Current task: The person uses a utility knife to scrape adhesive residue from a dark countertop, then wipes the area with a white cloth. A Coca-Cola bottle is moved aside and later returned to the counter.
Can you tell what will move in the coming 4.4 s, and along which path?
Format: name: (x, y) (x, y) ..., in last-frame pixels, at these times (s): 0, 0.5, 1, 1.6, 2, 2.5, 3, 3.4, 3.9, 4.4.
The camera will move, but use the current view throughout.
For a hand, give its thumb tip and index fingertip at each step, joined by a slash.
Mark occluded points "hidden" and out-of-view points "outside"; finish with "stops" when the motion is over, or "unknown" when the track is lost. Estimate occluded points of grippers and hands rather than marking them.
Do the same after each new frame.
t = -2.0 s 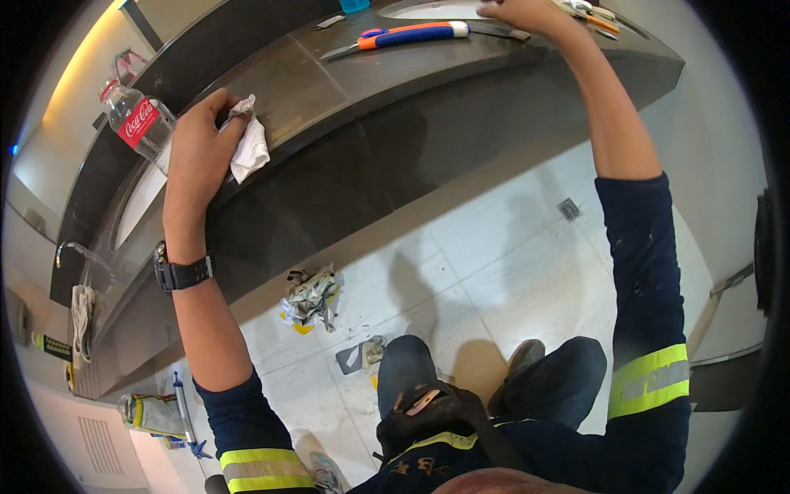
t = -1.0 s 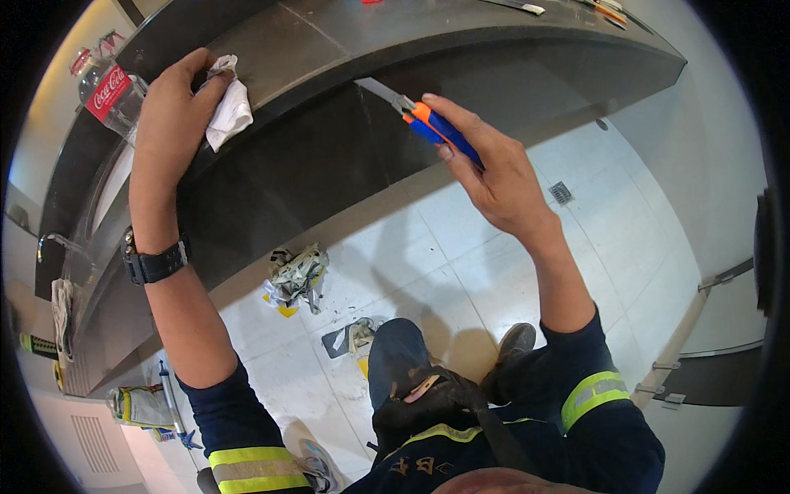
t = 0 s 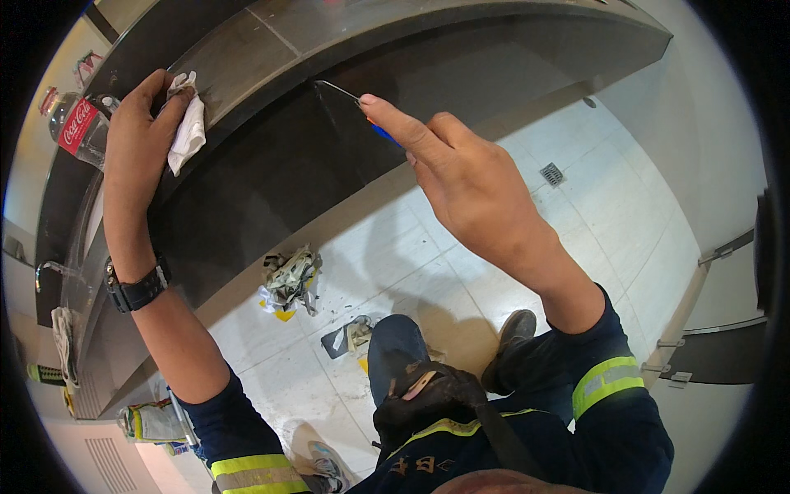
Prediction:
orange and blue utility knife: (383, 131) (379, 148) (393, 176) (401, 199) (404, 214) (404, 216) (409, 244) (375, 249) (376, 243) (383, 237)
white cloth: (188, 127) (177, 130) (164, 128) (154, 127) (149, 124) (146, 125) (159, 123) (146, 132) (137, 128) (140, 126)
left hand: (185, 86)/(173, 87) (178, 89)/(164, 78) (173, 88)/(155, 68) (146, 111)/(157, 81) (132, 128)/(148, 90) (131, 124)/(145, 87) (165, 89)/(158, 69) (159, 92)/(136, 79) (146, 122)/(153, 85) (163, 119)/(162, 77)
right hand: (422, 158)/(373, 101) (411, 177)/(367, 122) (414, 199)/(377, 149) (416, 217)/(385, 172) (416, 227)/(389, 184) (412, 231)/(388, 191) (420, 256)/(404, 220) (380, 260)/(379, 217) (376, 249)/(374, 211) (377, 243)/(373, 205)

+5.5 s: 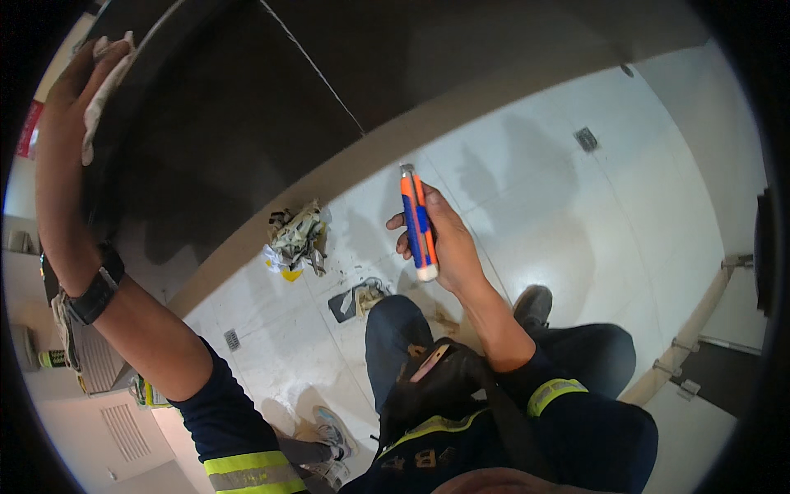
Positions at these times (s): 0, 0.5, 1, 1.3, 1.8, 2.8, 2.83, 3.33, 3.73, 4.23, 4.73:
orange and blue utility knife: (417, 222) (404, 225) (409, 220) (404, 225) (394, 230) (397, 231) (397, 231) (403, 196) (393, 184) (386, 185) (380, 185)
white cloth: (102, 99) (106, 91) (112, 92) (112, 93) (111, 90) (107, 95) (106, 96) (97, 96) (70, 120) (46, 141) (53, 147)
left hand: (98, 90)/(118, 40) (119, 59)/(116, 36) (116, 51)/(117, 33) (118, 52)/(119, 34) (118, 51)/(116, 39) (113, 56)/(114, 35) (113, 56)/(113, 35) (106, 73)/(112, 40) (107, 45)/(120, 52) (71, 98)/(70, 76) unknown
right hand: (431, 193)/(407, 178) (413, 253)/(394, 184) (415, 233)/(393, 216) (412, 240)/(389, 216) (401, 241)/(382, 219) (409, 242)/(395, 244) (409, 243)/(395, 244) (402, 224)/(402, 173) (394, 210)/(394, 164) (382, 209)/(389, 165) (378, 212)/(381, 170)

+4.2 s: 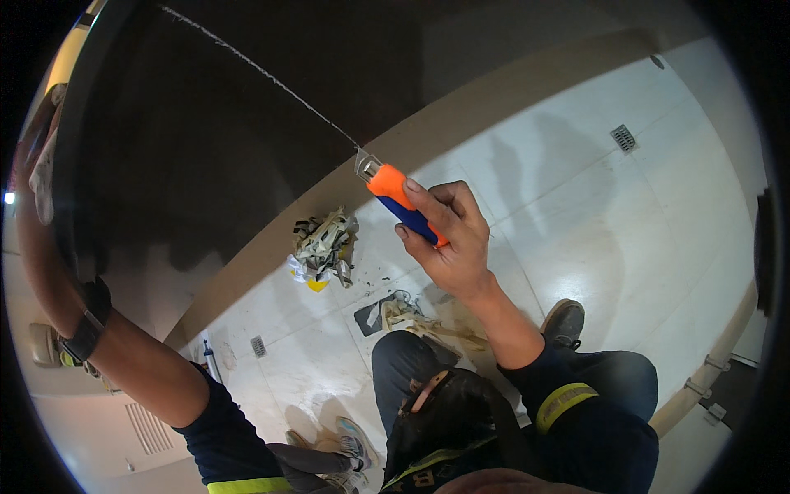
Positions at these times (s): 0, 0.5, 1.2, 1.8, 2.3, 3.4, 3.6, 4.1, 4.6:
orange and blue utility knife: (402, 203) (395, 203) (394, 208) (392, 209) (414, 219) (433, 210) (449, 190) (444, 161) (462, 122)
white cloth: (43, 175) (51, 180) (51, 184) (56, 181) (81, 147) (104, 130) (121, 112) stops
left hand: (61, 133)/(60, 110) (59, 129)/(55, 101) (63, 140)/(64, 104) (70, 138)/(62, 104) (82, 108)/(87, 77) (92, 88)/(97, 73) (99, 63)/(100, 62) stops
right hand: (400, 228)/(402, 181) (396, 232)/(394, 186) (391, 237)/(393, 184) (397, 247)/(394, 187) (412, 249)/(412, 192) (440, 250)/(431, 185) (465, 227)/(451, 154) (394, 164)/(421, 143) (408, 133)/(418, 134)

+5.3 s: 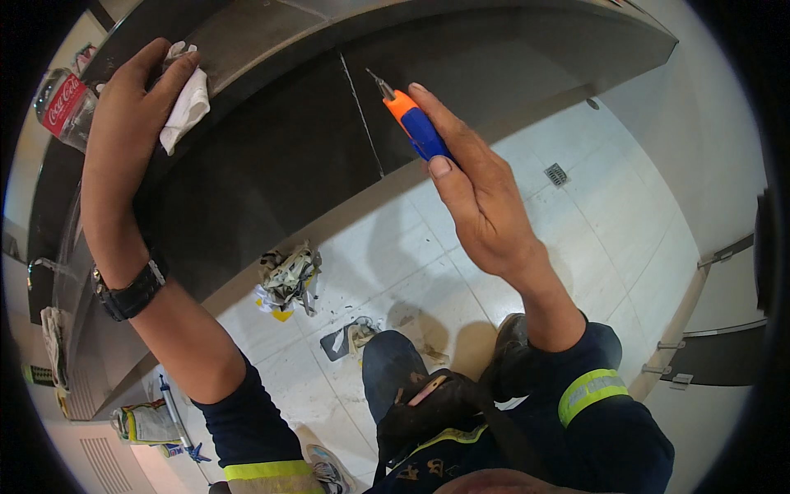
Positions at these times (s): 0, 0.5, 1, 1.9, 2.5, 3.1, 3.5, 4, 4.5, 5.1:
orange and blue utility knife: (417, 126) (343, 144) (312, 141) (331, 186) (413, 77) (402, 105) (398, 118) (417, 222) (402, 123) (404, 166)
white cloth: (186, 106) (174, 115) (168, 118) (166, 118) (194, 106) (196, 106) (192, 108) (197, 105) (193, 106) (185, 108)
left hand: (188, 52)/(167, 52) (181, 61)/(162, 57) (181, 58)/(161, 68) (179, 57)/(162, 62) (191, 56)/(171, 51) (192, 57)/(173, 49) (190, 57)/(171, 52) stops
right hand: (423, 165)/(421, 93) (328, 188)/(352, 107) (292, 188)/(328, 104) (320, 219)/(342, 158) (450, 108)/(400, 50) (441, 142)/(395, 70) (433, 161)/(393, 92) (437, 251)/(412, 196) (415, 163)/(389, 89) (420, 202)/(398, 138)

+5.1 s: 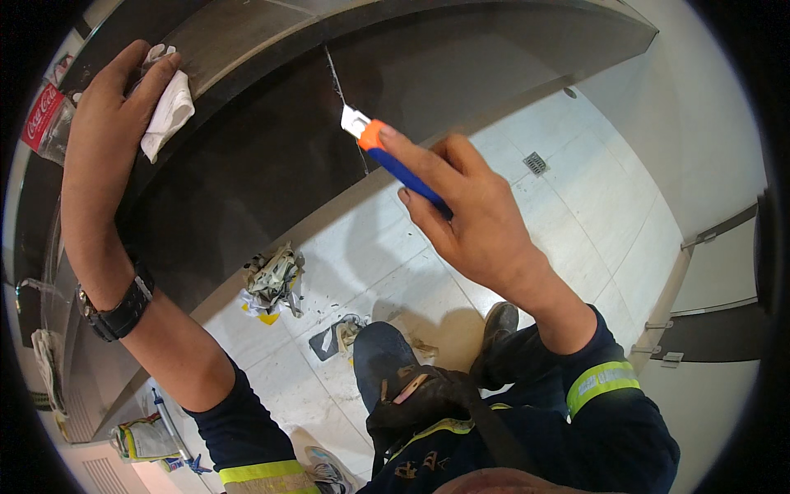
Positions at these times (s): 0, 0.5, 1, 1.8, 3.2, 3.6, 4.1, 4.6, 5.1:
orange and blue utility knife: (395, 163) (434, 239) (480, 231) (390, 127) (517, 187) (528, 174) (450, 176) (392, 127) (394, 146)
white cloth: (168, 111) (164, 114) (347, 125) (156, 133) (329, 183) (333, 148) (183, 224) (169, 137) (164, 138)
left hand: (169, 59)/(147, 50) (154, 62)/(139, 47) (318, 123)/(320, 91) (126, 82)/(117, 74) (306, 195)/(318, 166) (302, 163)/(321, 132) (155, 175)/(131, 170) (141, 91)/(136, 99) (136, 92)/(134, 92)
right hand: (411, 199)/(389, 136) (450, 256)/(430, 221) (492, 246)/(472, 213) (405, 167)/(382, 88) (517, 213)/(515, 159) (527, 198)/(527, 149) (464, 204)/(450, 144) (405, 164)/(382, 90) (411, 183)/(386, 117)

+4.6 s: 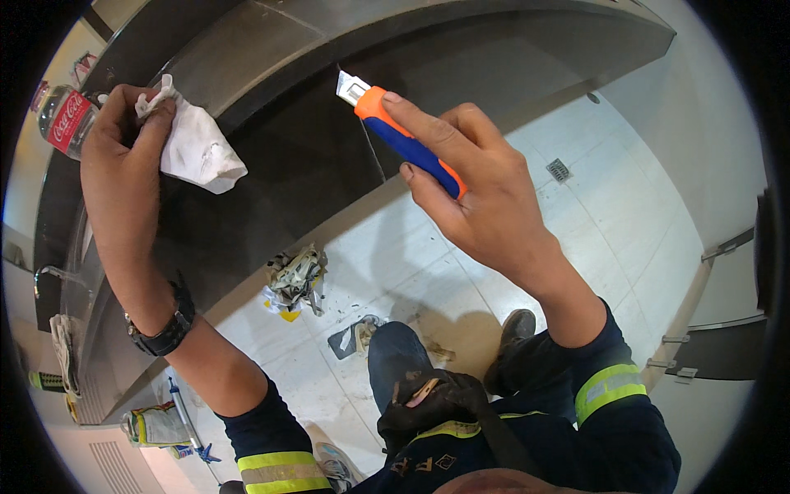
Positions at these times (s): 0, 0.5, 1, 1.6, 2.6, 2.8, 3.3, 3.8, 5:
orange and blue utility knife: (401, 137) (405, 155) (410, 147) (419, 178) (408, 124) (418, 179) (411, 127) (424, 200) (433, 216)
left hand: (166, 102)/(161, 108) (160, 103)/(159, 102) (160, 103)/(156, 102) (157, 108)/(150, 98) (159, 106)/(146, 90) (151, 108)/(133, 93) (164, 106)/(143, 89) (145, 126)/(128, 106) unknown
right hand: (415, 172)/(389, 103) (423, 190)/(397, 127) (425, 185)/(400, 117) (435, 210)/(411, 148) (434, 163)/(402, 101) (438, 202)/(411, 147) (434, 162)/(400, 97) (440, 226)/(416, 181) (447, 231)/(424, 193)

